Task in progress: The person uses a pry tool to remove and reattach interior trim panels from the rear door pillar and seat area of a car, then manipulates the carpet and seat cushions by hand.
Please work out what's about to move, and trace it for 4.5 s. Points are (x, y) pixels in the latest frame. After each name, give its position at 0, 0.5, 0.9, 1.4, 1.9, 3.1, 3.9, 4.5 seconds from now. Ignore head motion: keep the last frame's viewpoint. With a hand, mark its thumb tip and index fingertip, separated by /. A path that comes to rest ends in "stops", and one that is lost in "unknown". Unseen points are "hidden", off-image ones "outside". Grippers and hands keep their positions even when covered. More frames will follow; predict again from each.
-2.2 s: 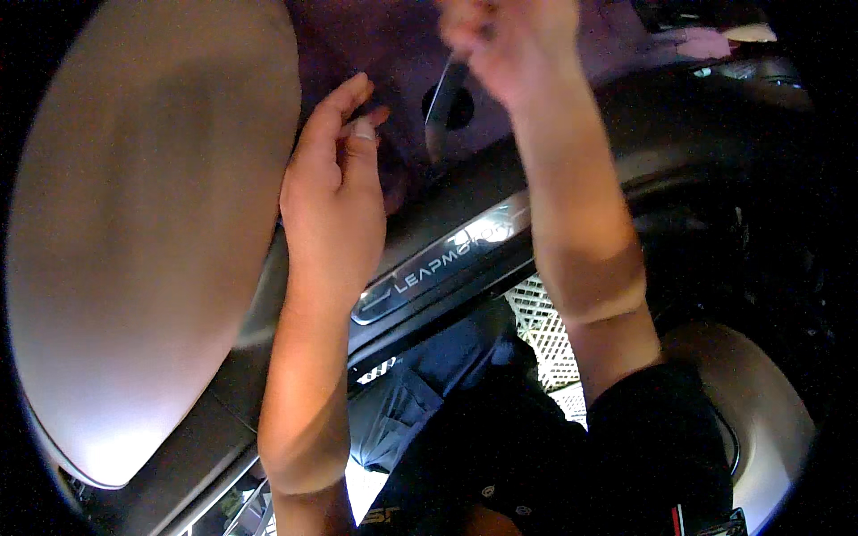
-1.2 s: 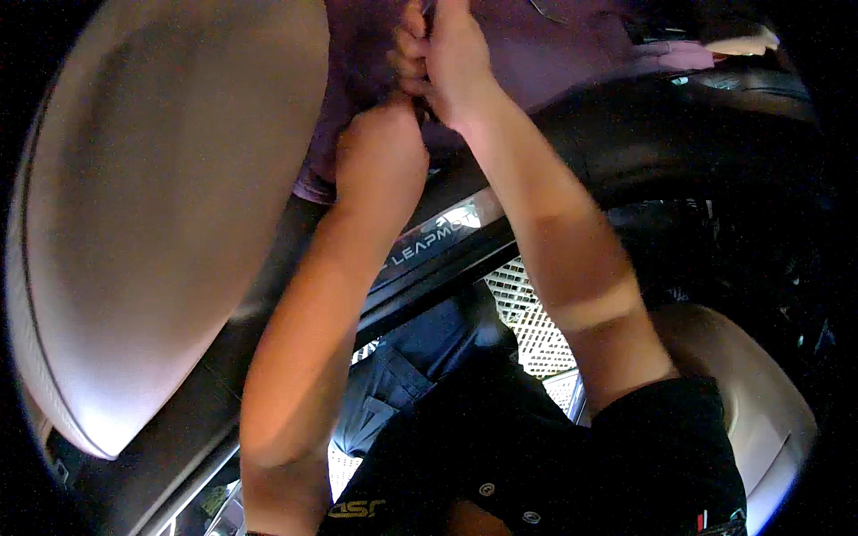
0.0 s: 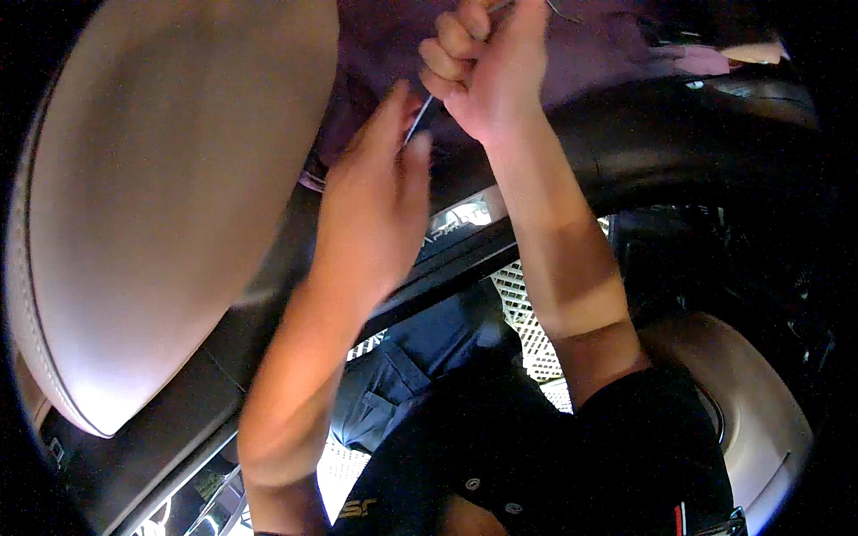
metal pry tool: (437, 91) (425, 97) (487, 46) (461, 110) (429, 103) outside (472, 46) (495, 105)
left hand: (416, 140)/(412, 113) (423, 116)/(409, 120) (357, 240)/(362, 196) (374, 262)/(368, 217) (432, 122)/(414, 110) (434, 204)/(403, 147) (420, 255)/(404, 202) (420, 274)/(421, 228)
right hand: outside/(485, 32) outside/(435, 23) outside (541, 4)/(472, 45) (488, 6)/(457, 39) outside outside (544, 33)/(538, 79)

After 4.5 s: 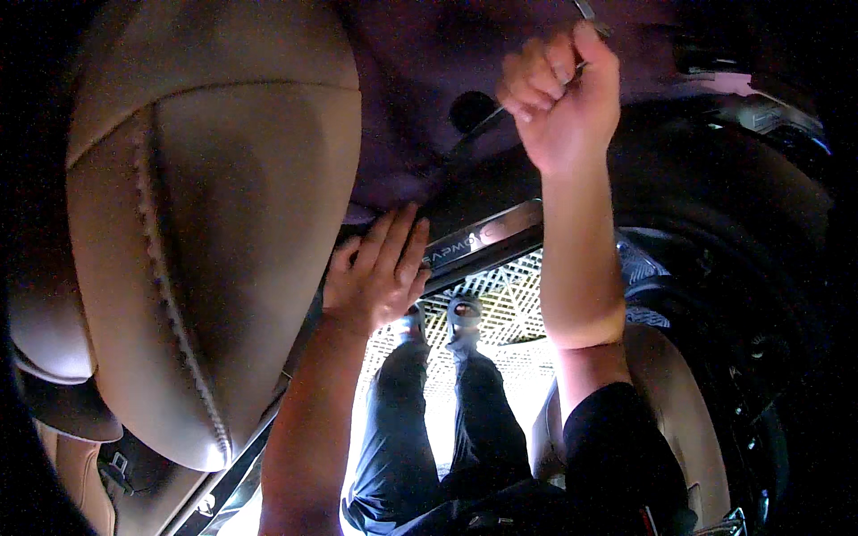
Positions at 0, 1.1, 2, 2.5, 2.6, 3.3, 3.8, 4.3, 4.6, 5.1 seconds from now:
metal pry tool: (512, 105) (436, 91) (430, 87) (470, 30) (501, 20) (537, 75) (445, 45) (458, 35) (475, 48) (513, 27)
left hand: (420, 266)/(421, 222) (427, 276)/(429, 232) (411, 199)/(407, 196) (413, 261)/(410, 226) (411, 265)/(411, 228) (437, 257)/(429, 211) (435, 262)/(430, 210) (426, 234)/(422, 183) (405, 220)/(413, 173) (426, 74)/(419, 46)
right hand: (583, 23)/(568, 78) (392, 3)/outside outside outside outside (615, 6)/(610, 45) outside outside outside outside

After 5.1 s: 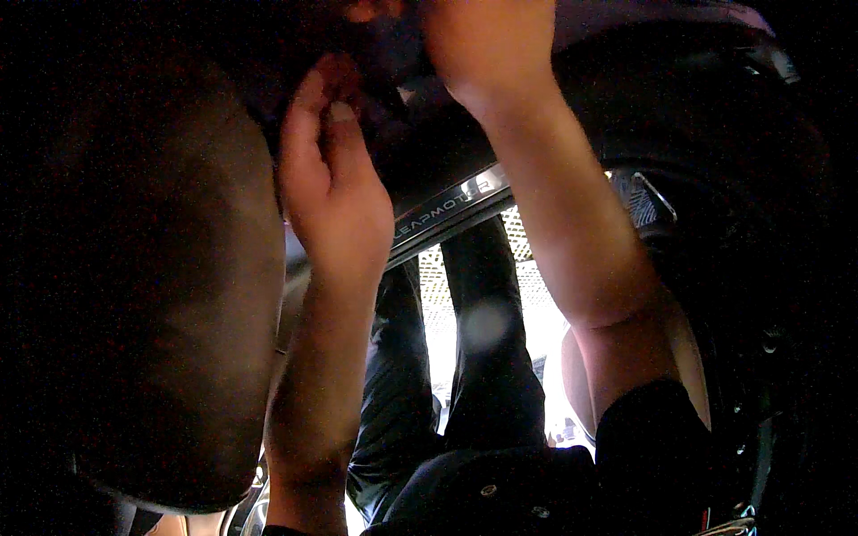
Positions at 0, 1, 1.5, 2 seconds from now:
left hand: (340, 108)/(330, 68) (475, 6)/outside (621, 200)/(610, 168) (591, 360)/(591, 350)
right hand: outside outside (692, 101)/(651, 64) unknown

